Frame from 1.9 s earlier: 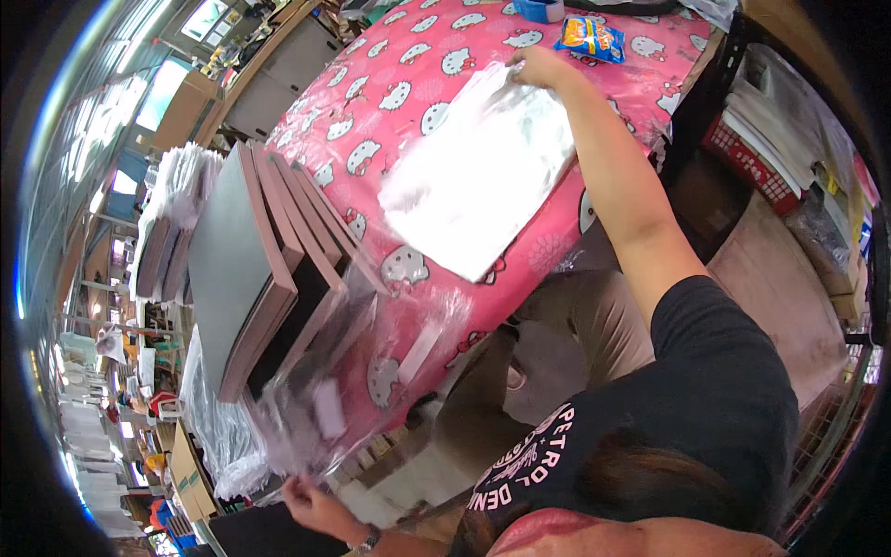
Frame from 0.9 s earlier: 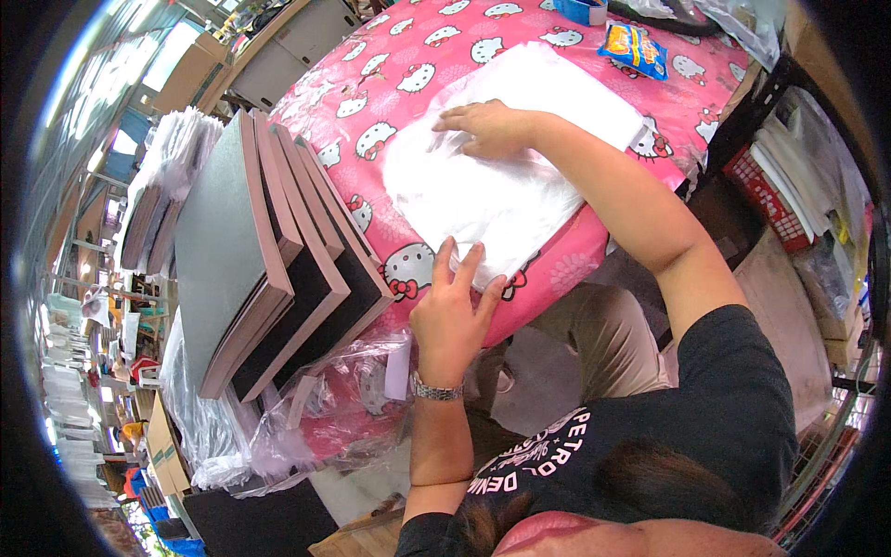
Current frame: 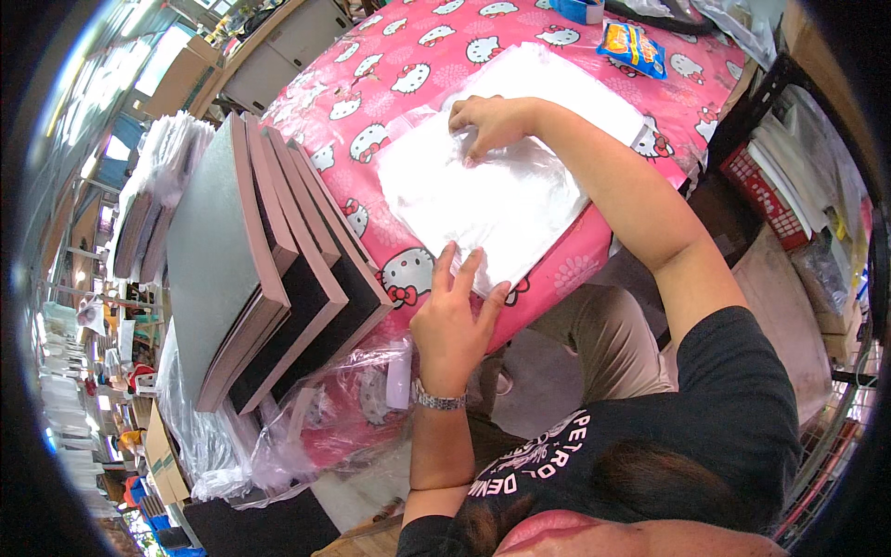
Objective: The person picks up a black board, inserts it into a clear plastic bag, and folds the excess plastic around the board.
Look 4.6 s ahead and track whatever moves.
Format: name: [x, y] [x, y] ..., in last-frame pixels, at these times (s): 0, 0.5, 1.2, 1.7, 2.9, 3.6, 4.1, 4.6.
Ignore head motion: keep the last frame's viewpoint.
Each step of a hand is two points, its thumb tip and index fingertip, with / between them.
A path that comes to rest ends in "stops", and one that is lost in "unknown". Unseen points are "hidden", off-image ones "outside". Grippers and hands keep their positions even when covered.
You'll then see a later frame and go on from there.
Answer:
clear plastic wrapper: [345, 401] [345, 401] [520, 428] [638, 367] hidden [507, 360] stops
stack of white plastic bags: [494, 174] [521, 209] [497, 187] [516, 168] [496, 203] [487, 200] [481, 182] [471, 190]
left hand: [498, 281]/[469, 251] [431, 236]/[385, 225] [499, 314]/[509, 313] [631, 236]/[646, 246] [488, 331]/[478, 312] [480, 308]/[434, 265] [506, 325]/[481, 287] [507, 326]/[480, 290]
right hand: [474, 160]/[455, 134] [613, 175]/[584, 173] [514, 23]/[512, 35] [555, 100]/[556, 74] [380, 44]/[376, 34] [458, 220]/[435, 177] [496, 61]/[518, 47] [460, 55]/[469, 25]

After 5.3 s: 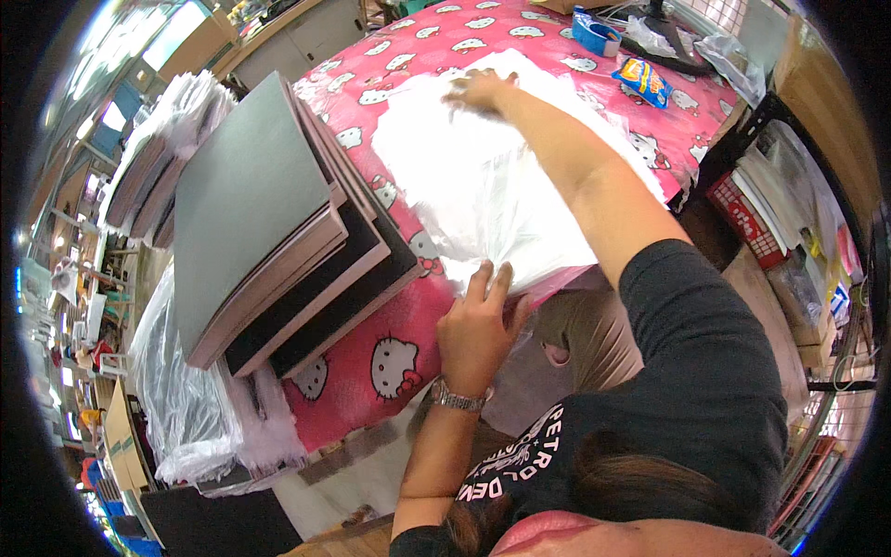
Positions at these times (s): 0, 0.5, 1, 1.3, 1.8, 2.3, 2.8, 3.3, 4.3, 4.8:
clear plastic wrapper: hidden hidden [489, 375] [410, 452] [443, 502] hidden hidden hidden hidden [447, 503]
stack of white plastic bags: [494, 181] [504, 218] stops
thin stack of black boards: hidden hidden hidden hidden hidden hidden hidden hidden [136, 340] [160, 235]
left hand: [526, 300]/[504, 266] [513, 306]/[483, 270] [486, 393]/[469, 375] [372, 490]/[369, 490] [416, 494]/[414, 499] [427, 499]/[428, 503] [430, 495]/[430, 501] [429, 497]/[428, 502] [426, 497]/[427, 499] [416, 498]/[417, 502]
right hand: [443, 106]/[453, 79] [550, 33]/[567, 28] [220, 121]/[161, 105] [81, 298]/[74, 284] [129, 222]/[130, 217] [170, 276]/[167, 277] [186, 290]/[183, 297] [183, 293]/[183, 300] [76, 326]/[69, 320] unknown

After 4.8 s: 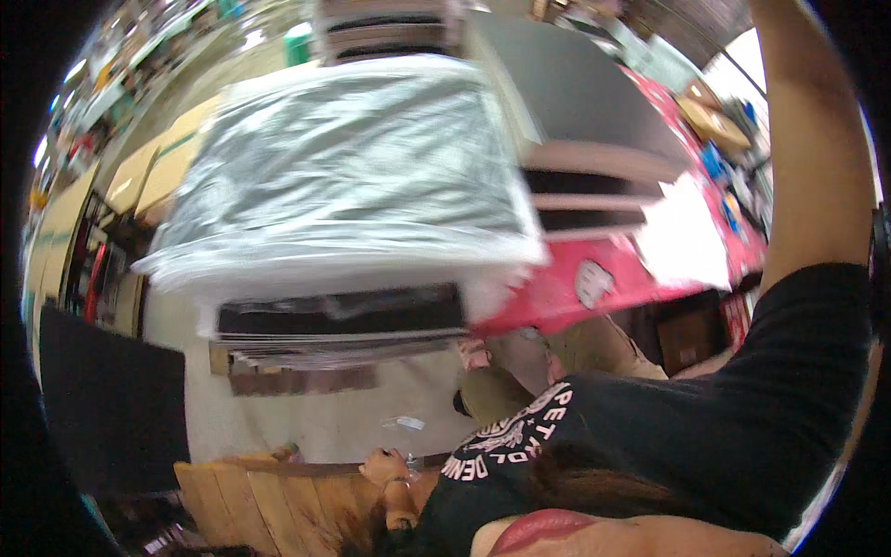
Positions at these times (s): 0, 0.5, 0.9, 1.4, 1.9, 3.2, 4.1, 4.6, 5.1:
clear plastic wrapper: [414, 466] [438, 409] [470, 414] [497, 392] [622, 325] hidden hidden hidden hidden
thin stack of black boards: [517, 28] [800, 151] [668, 102] [675, 161] stops
thick stack of black boards: [578, 97] [578, 97] [578, 97] [578, 97] [578, 97] [578, 97] [578, 97] [577, 95] [773, 279]
left hand: [389, 450]/[385, 456] [418, 417]/[412, 425] [461, 433]/[457, 444] [496, 412]/[488, 415] [606, 302]/[605, 286] [527, 363]/[518, 352] [511, 364]/[506, 357] [527, 383]/[531, 374] [698, 325]/[673, 280]

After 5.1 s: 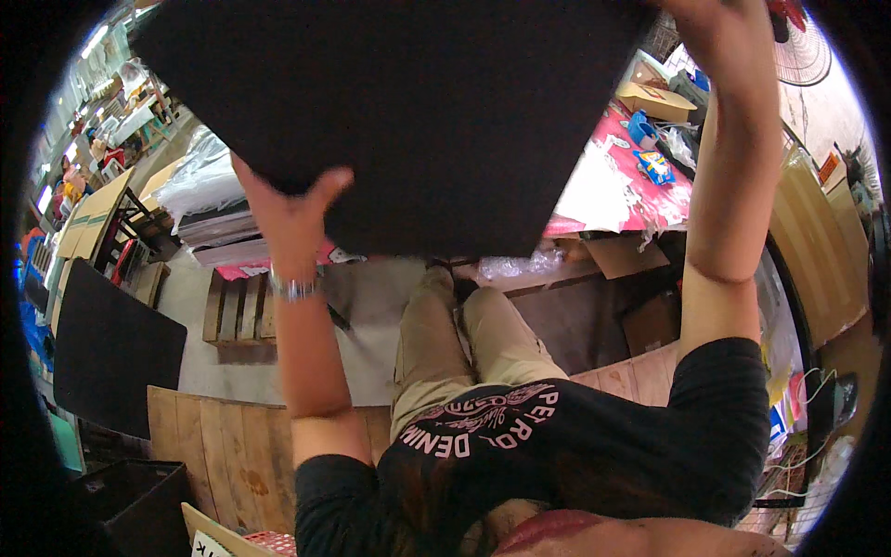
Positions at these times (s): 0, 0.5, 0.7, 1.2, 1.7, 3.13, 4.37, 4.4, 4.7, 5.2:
thick stack of black boards: [411, 111] [461, 249] [455, 238] [430, 236] [469, 195] stops
clear plastic bag: hidden hidden hidden hidden [534, 142] [443, 300] [454, 277] [451, 292] [433, 342] [489, 293]
left hand: [348, 178]/[255, 136] [425, 302]/[389, 272] [428, 290]/[398, 270] [402, 289]/[379, 281] [428, 268]/[402, 243] [455, 297]/[451, 285] [448, 274]/[447, 269] [438, 274]/[442, 271] [388, 310]/[404, 314] [415, 383]/[425, 364]
right hand: outside [517, 254]/[535, 213] [502, 271]/[511, 251] [551, 204]/[557, 191] [586, 159]/[587, 154] [458, 282]/[457, 278] [476, 239]/[472, 247] [474, 252]/[471, 260] [516, 344]/[507, 346] [532, 236]/[527, 245]

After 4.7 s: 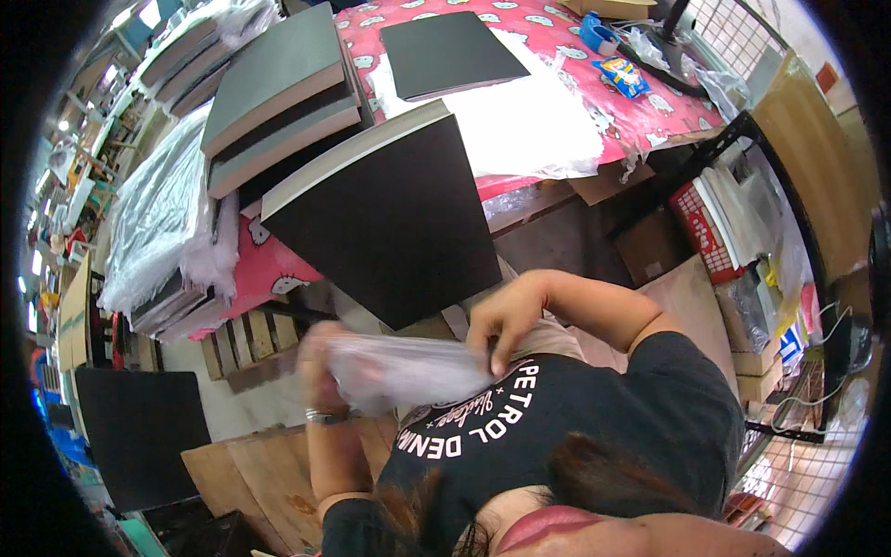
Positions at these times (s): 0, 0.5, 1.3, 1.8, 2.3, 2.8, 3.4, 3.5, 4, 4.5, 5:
clear plastic bag: [404, 373] [445, 311] [461, 317] [376, 228] [448, 371] [469, 358] [496, 455] stops
clear plastic bag: hidden hidden hidden [358, 339] [345, 377] [372, 348] [407, 312] [413, 294] [438, 275] [460, 290] [427, 288]
black board with white back: hidden hidden hidden [408, 274] [466, 403] [469, 358] [496, 455] stops
left hand: [348, 346]/[367, 341] [402, 407]/[410, 377] [396, 361]/[404, 351] [289, 246]/[285, 239] [310, 323]/[307, 325] [394, 325]/[393, 327] [388, 307]/[389, 271] [387, 285]/[382, 255] [394, 245]/[399, 245] [400, 264]/[382, 252] [402, 265]/[406, 224]
right hand: [498, 355]/[490, 352] [491, 222]/[488, 234] [510, 227]/[486, 213] [500, 152]/[484, 102] [547, 220]/[531, 199] [519, 272]/[509, 267] [433, 283]/[401, 251] [437, 256]/[419, 242] [455, 219]/[447, 212] [444, 227]/[435, 219] [440, 279]/[429, 267]

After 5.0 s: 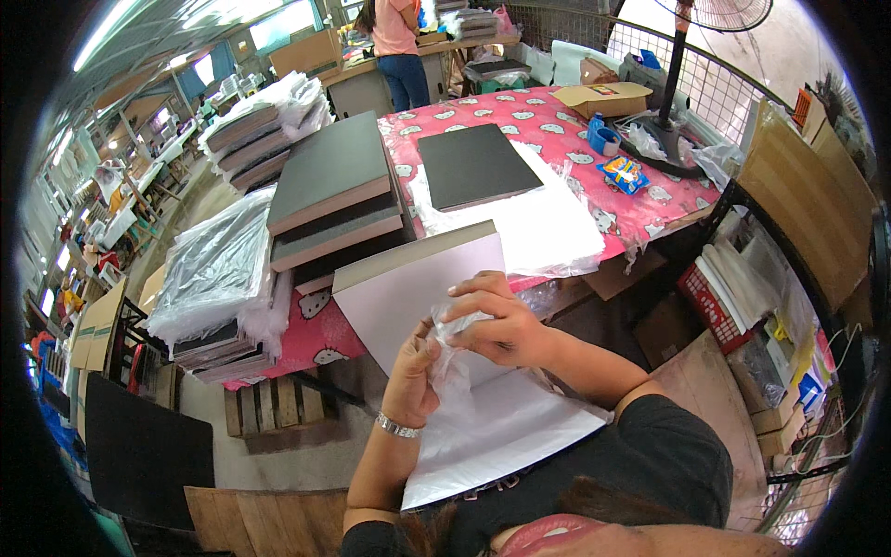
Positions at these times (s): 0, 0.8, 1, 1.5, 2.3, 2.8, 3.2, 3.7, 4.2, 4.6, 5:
clear plastic bag: [452, 359] [452, 389] [456, 387] [484, 380] [502, 373] [438, 357] [424, 298] [484, 440] [475, 451] [486, 444] [486, 444]
clear plastic bag: hidden hidden hidden hidden hidden hidden hidden hidden hidden [526, 237] [484, 252]
black board with white back: hidden hidden hidden hidden hidden hidden [440, 334] [478, 431] [475, 445] [487, 440] [487, 440]
left hand: [435, 340]/[439, 312] [423, 376]/[428, 369] [395, 405]/[407, 394] [417, 454]/[435, 432] [406, 435]/[413, 419] [340, 393]/[360, 367] [331, 320]/[323, 297] [393, 448]/[387, 459] [398, 413]/[402, 408] [355, 386]/[351, 381] [500, 360]/[456, 285]
right hand: [463, 352]/[454, 341] [480, 350]/[485, 347] [522, 360]/[520, 354] [540, 306]/[530, 305] [537, 308]/[521, 312] [528, 297]/[513, 288] [515, 270]/[501, 243] [573, 391]/[553, 377] [534, 330]/[532, 319] [535, 231]/[532, 220] [537, 280]/[517, 266]

